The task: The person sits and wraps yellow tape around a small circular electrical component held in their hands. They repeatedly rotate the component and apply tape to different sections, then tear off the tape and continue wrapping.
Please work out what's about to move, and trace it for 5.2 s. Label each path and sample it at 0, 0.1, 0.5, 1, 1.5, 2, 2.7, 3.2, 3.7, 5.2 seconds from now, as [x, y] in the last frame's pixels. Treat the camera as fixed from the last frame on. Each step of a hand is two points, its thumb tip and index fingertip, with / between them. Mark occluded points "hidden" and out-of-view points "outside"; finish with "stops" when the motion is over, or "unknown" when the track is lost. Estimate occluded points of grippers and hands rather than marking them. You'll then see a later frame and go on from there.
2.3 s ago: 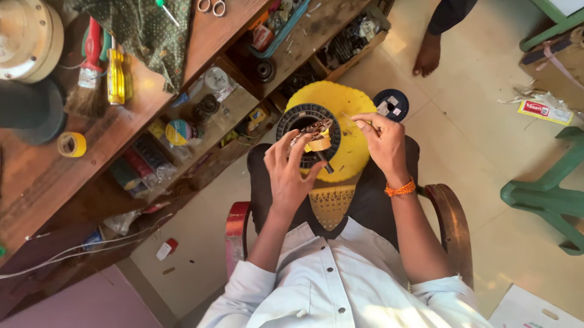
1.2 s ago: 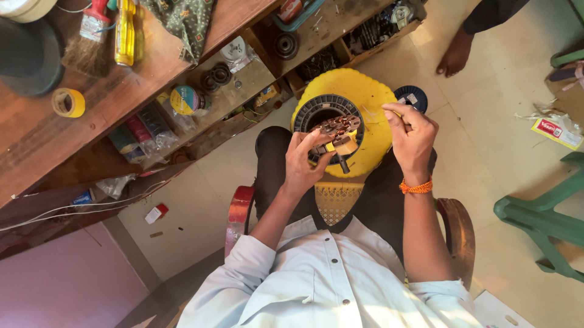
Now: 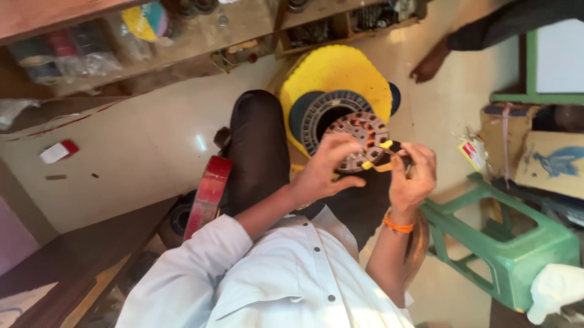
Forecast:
round motor stator with copper windings: [357, 142] [352, 137] [348, 136] [342, 124] [347, 130] [343, 130] [359, 154] [368, 156] [368, 150] [365, 147]
tan paper tape strip: [387, 166] [379, 159] [380, 160] [372, 159] [378, 166] [379, 163] [413, 220] [429, 217] [414, 175] [404, 185]
left hand: [359, 183]/[358, 146] [351, 180]/[340, 134] [317, 133]/[329, 137] [309, 122]/[328, 132] [319, 133]/[335, 142] [317, 135]/[334, 142] [381, 196]/[388, 174] [367, 161]/[363, 158] [378, 150]/[370, 143] [360, 149]/[362, 145]
right hand: [394, 154]/[405, 146] [388, 159]/[400, 150] [382, 156]/[390, 147] [384, 146]/[384, 144] [384, 149]/[389, 147] [400, 153]/[397, 153] [404, 189]/[414, 190] [421, 196]/[426, 198] [409, 170]/[414, 171] [401, 164]/[408, 166]

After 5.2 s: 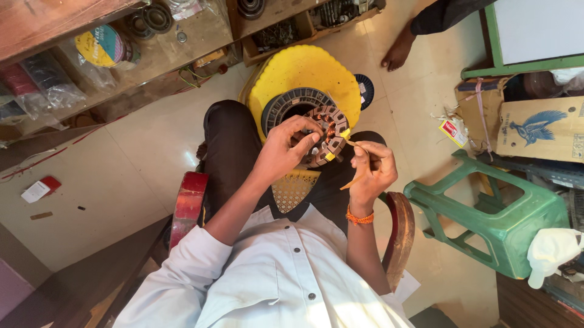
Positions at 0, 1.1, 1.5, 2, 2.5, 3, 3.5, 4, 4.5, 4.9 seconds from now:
round motor stator with copper windings: [321, 135] [313, 141] [315, 141] [319, 139] [324, 138] [327, 142] [329, 145] [329, 144] stops
tan paper tape strip: [364, 164] [349, 176] [354, 177] [354, 176] [353, 175] [355, 177] [362, 180] [369, 172] [372, 159] [362, 173]
left hand: [317, 137]/[319, 133] [325, 150]/[317, 138] [325, 149]/[326, 140] [330, 148]/[327, 139] [328, 146]/[325, 139] [335, 148]/[334, 139] [334, 151]/[331, 144] [328, 145]/[326, 136] [330, 144]/[327, 140] [329, 147]/[329, 141]
right hand: [358, 146]/[364, 147] [342, 148]/[349, 144] [344, 148]/[349, 146] [346, 147]/[350, 146] [349, 149]/[352, 146] [350, 151]/[354, 150] [352, 151]/[355, 149] [355, 151]/[355, 151] [355, 150]/[355, 150] [347, 152]/[349, 153]

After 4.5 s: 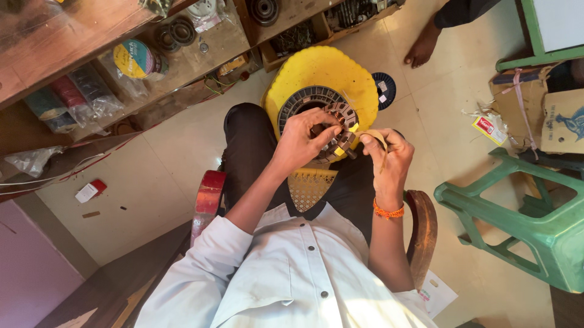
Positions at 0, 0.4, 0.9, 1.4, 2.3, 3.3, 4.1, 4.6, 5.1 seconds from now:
round motor stator with copper windings: [334, 129] [332, 129] [333, 130] [336, 136] [333, 137] [330, 143] [321, 147] [315, 153] [306, 169]
tan paper tape strip: [381, 143] [372, 158] [365, 162] [367, 161] [363, 167] [360, 170] [352, 172] [330, 172] [329, 188]
left hand: [338, 130]/[335, 126] [337, 132]/[336, 126] [340, 127]/[335, 121] [341, 130]/[337, 125] [341, 130]/[337, 124] [331, 133]/[331, 141] [324, 184]/[323, 158] [306, 173]/[311, 155] [315, 198]/[311, 194]
right hand: [364, 134]/[364, 136] [356, 137]/[358, 139] [363, 130]/[363, 118] [395, 109]/[394, 107] [354, 175]/[351, 171] [343, 190]/[337, 183] [342, 191]/[336, 186] [323, 202]/[313, 197] [324, 213]/[313, 205]

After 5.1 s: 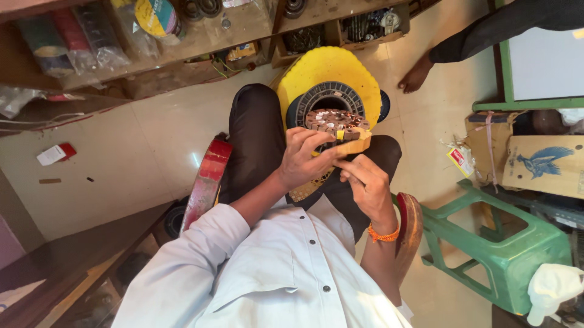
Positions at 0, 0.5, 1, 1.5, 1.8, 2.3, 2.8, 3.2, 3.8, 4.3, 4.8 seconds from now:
round motor stator with copper windings: [337, 126] [333, 133] [332, 142] [350, 155] [352, 160] [350, 153] [347, 149] [344, 152] [335, 156] [337, 152] [335, 147]
tan paper tape strip: [356, 146] [354, 150] [355, 156] [366, 166] [365, 169] [362, 162] [352, 156] [351, 163] [352, 165] [358, 149] [364, 154]
left hand: [338, 157]/[339, 148] [338, 160]/[329, 162] [330, 160]/[323, 154] [324, 154]/[326, 157] [308, 146]/[317, 153] [336, 164]/[361, 145] [331, 157]/[354, 145] [330, 159]/[354, 145] [331, 185]/[339, 174] [342, 169]/[340, 163] [341, 157]/[341, 158]
right hand: [346, 171]/[338, 161] [366, 177]/[367, 171] [370, 182]/[366, 177] [344, 201]/[349, 185] [374, 186]/[367, 176] [359, 170]/[351, 161] [356, 169]/[350, 170] [349, 167]/[349, 174] [342, 195]/[340, 187] [390, 175]/[386, 176] [361, 108]/[358, 106]

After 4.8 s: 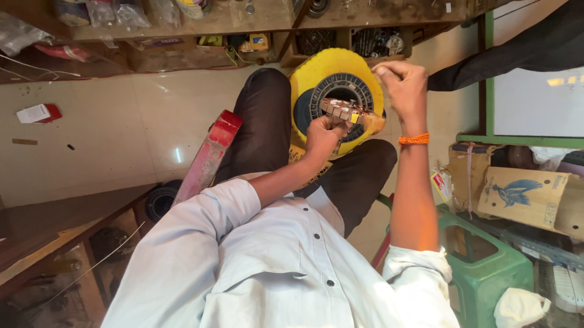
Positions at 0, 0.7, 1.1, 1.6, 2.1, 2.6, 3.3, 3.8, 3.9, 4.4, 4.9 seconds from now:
round motor stator with copper windings: [345, 112] [355, 112] [355, 113] [351, 117] [358, 114] [348, 112] [351, 112] [362, 108] [372, 106] [367, 103] [370, 99]
tan paper tape strip: [372, 122] [368, 121] [367, 122] [364, 129] [371, 128] [366, 108] [370, 115] [376, 122] [381, 117] [371, 117] [368, 116]
left hand: [349, 122]/[349, 125] [355, 123]/[351, 127] [355, 124]/[351, 130] [352, 130]/[345, 136] [346, 150]/[353, 142] [352, 135]/[352, 133] [355, 124]/[355, 125] [358, 127]/[354, 123] [357, 123]/[363, 106] [353, 115]/[373, 100] [357, 112]/[375, 95]
right hand: [380, 68]/[376, 68] [432, 119]/[430, 118] [372, 161]/[371, 156] [337, 167]/[334, 159] [347, 170]/[343, 162] [379, 108]/[378, 102] [384, 82]/[381, 76] [415, 113]/[414, 111] [418, 118]/[416, 115] [409, 118]/[408, 116] [360, 135]/[358, 131]

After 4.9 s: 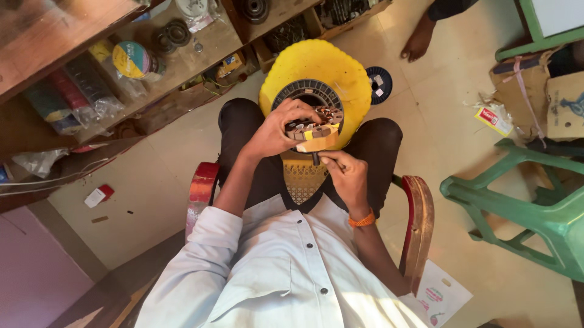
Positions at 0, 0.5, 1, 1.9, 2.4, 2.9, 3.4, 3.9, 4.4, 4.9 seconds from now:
round motor stator with copper windings: [314, 125] [314, 125] [297, 101] [292, 79] [297, 97] [272, 88] [273, 99] [276, 98] [288, 103] [291, 103]
tan paper tape strip: [318, 143] [321, 146] [311, 126] [293, 84] [306, 115] [294, 114] [293, 124] [292, 120] [300, 125] [303, 127]
left hand: [307, 143]/[316, 121] [307, 142]/[319, 121] [292, 116]/[298, 89] [252, 66]/[258, 49] [276, 118]/[279, 89] [255, 118]/[258, 103] [278, 130]/[279, 129] [276, 123]/[268, 120] [282, 124]/[292, 125] [291, 128]/[291, 129]
right hand: [324, 159]/[322, 154] [322, 158]/[317, 152] [311, 144]/[307, 139] [297, 122]/[296, 115] [301, 139]/[296, 131] [334, 145]/[334, 138] [294, 130]/[303, 109] [290, 125]/[295, 109] [294, 124]/[298, 115] [295, 124]/[298, 118]

